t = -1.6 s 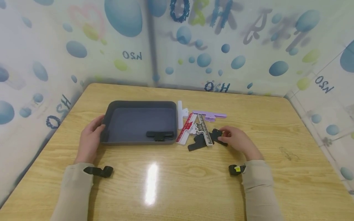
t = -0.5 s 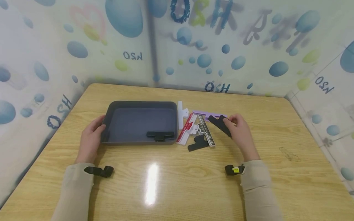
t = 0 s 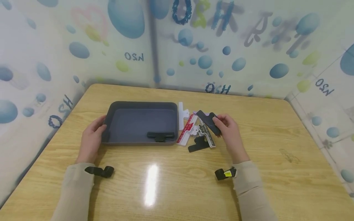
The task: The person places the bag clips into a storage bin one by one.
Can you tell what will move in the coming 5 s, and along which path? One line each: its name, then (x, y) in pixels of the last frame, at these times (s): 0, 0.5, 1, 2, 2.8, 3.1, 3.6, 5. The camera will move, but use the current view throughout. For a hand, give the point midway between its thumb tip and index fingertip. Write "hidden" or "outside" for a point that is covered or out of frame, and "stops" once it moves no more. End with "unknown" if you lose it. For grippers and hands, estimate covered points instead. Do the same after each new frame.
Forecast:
black bag clip: (209, 122) (190, 128) (175, 127) (158, 120) (156, 120) (151, 125) stops
right hand: (212, 118) (193, 124) (178, 123) (159, 119) (156, 120) (156, 121) (156, 122) (195, 108)

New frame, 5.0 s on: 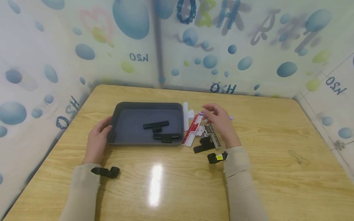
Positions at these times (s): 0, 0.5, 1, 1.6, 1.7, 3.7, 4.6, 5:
right hand: (200, 109) (210, 112) (211, 116) (214, 116) stops

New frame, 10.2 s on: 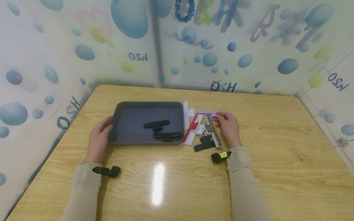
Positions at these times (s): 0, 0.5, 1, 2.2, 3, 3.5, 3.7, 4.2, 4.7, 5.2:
purple bag clip: (215, 114) (217, 112) (216, 111) (199, 106) (175, 116) stops
right hand: (215, 113) (216, 112) (217, 110) (203, 105) (178, 113) (176, 115) (176, 115) (177, 115) (176, 115) (172, 116)

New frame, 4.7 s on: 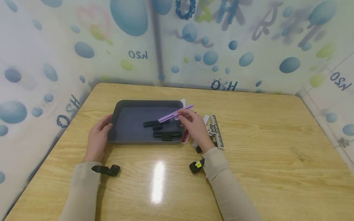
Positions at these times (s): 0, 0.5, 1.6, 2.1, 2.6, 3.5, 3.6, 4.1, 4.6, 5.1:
purple bag clip: (176, 114) (175, 114) (162, 114) stops
right hand: (176, 114) (172, 115) (167, 123) (184, 116) (193, 124) (204, 122) (205, 123) (208, 124) (210, 126) (211, 123)

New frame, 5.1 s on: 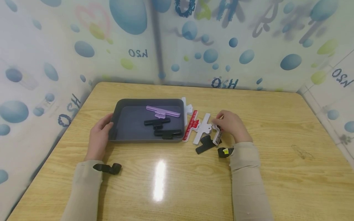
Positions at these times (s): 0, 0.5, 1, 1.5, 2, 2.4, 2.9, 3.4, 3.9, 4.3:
white bag clip with black patterned face: (218, 131) (217, 131) (218, 130) (219, 132) (219, 133) (219, 133) (218, 130) (213, 123) (210, 122) (208, 119)
right hand: (212, 121) (213, 120) (216, 120) (214, 124) (215, 125) (216, 124) (216, 123) (214, 118) (210, 116) (210, 113)

